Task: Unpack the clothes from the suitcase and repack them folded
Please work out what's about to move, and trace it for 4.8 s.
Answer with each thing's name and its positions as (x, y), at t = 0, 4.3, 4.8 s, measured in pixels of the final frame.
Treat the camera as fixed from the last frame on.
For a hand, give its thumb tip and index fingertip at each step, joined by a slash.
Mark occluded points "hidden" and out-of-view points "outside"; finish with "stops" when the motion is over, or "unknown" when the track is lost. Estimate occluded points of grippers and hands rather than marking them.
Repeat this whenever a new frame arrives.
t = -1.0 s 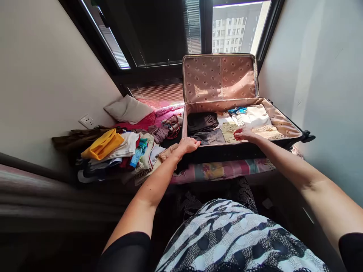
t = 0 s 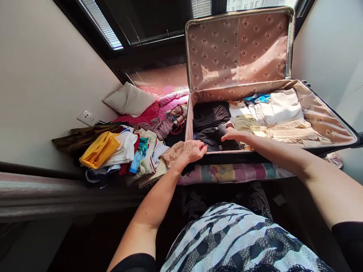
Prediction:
dark gray folded sweatpants: (216, 138) (209, 107) (209, 107)
tan shorts with gathered waistband: (281, 133) (250, 134) (250, 133)
left hand: (205, 147)/(202, 152) (245, 134)/(246, 133) (244, 135)/(245, 134)

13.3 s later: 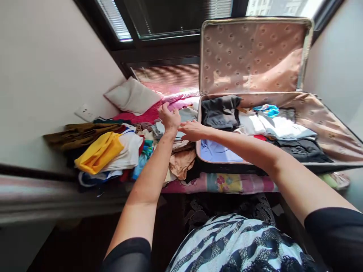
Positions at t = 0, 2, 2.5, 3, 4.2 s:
small brown cardboard scrap: hidden (265, 149) (262, 158) (269, 150) hidden
left hand: (176, 109)/(171, 103) (271, 159)/(268, 157) (264, 167)/(264, 166) unknown
right hand: (182, 136)/(178, 132) (287, 150)/(280, 152) (272, 160)/(262, 155) (272, 148)/(272, 153) (282, 165)/(283, 170)

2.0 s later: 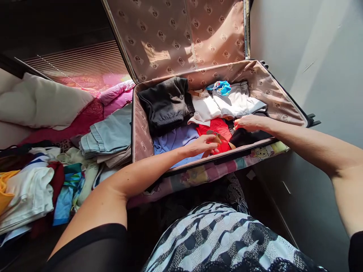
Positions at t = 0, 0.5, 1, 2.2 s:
small brown cardboard scrap: (214, 138) (216, 146) (215, 140) hidden
left hand: (220, 148)/(220, 145) (217, 157)/(217, 155) unknown
right hand: (243, 128)/(237, 131) (225, 146)/(218, 142) (215, 139)/(219, 142) (229, 153)/(232, 157)

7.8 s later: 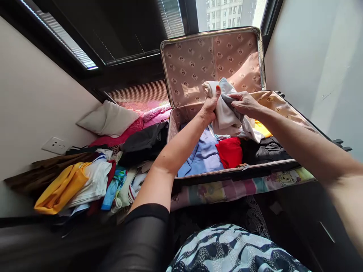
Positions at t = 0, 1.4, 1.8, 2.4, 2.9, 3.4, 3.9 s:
white folded garment: (222, 112) (116, 124) (115, 143) (35, 232) (66, 239) (125, 191) (154, 168)
light gray garment: (238, 110) hidden hidden (115, 172) (136, 197) (143, 216) (143, 216)
left hand: (223, 91)/(222, 94) (89, 118)/(100, 112) (93, 136)/(98, 133) outside (21, 248)/(38, 232) unknown

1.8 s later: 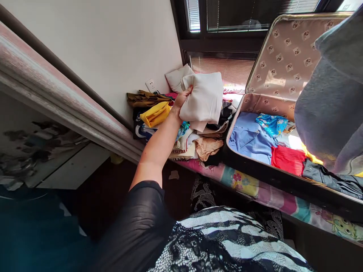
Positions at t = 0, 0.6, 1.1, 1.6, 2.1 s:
white folded garment: (202, 99) (153, 129) (158, 144) (187, 138) (206, 135)
light gray garment: hidden (207, 119) (201, 146) (209, 160) (209, 160)
left hand: (194, 86)/(199, 86) (135, 117)/(140, 112) (142, 134)/(151, 130) unknown

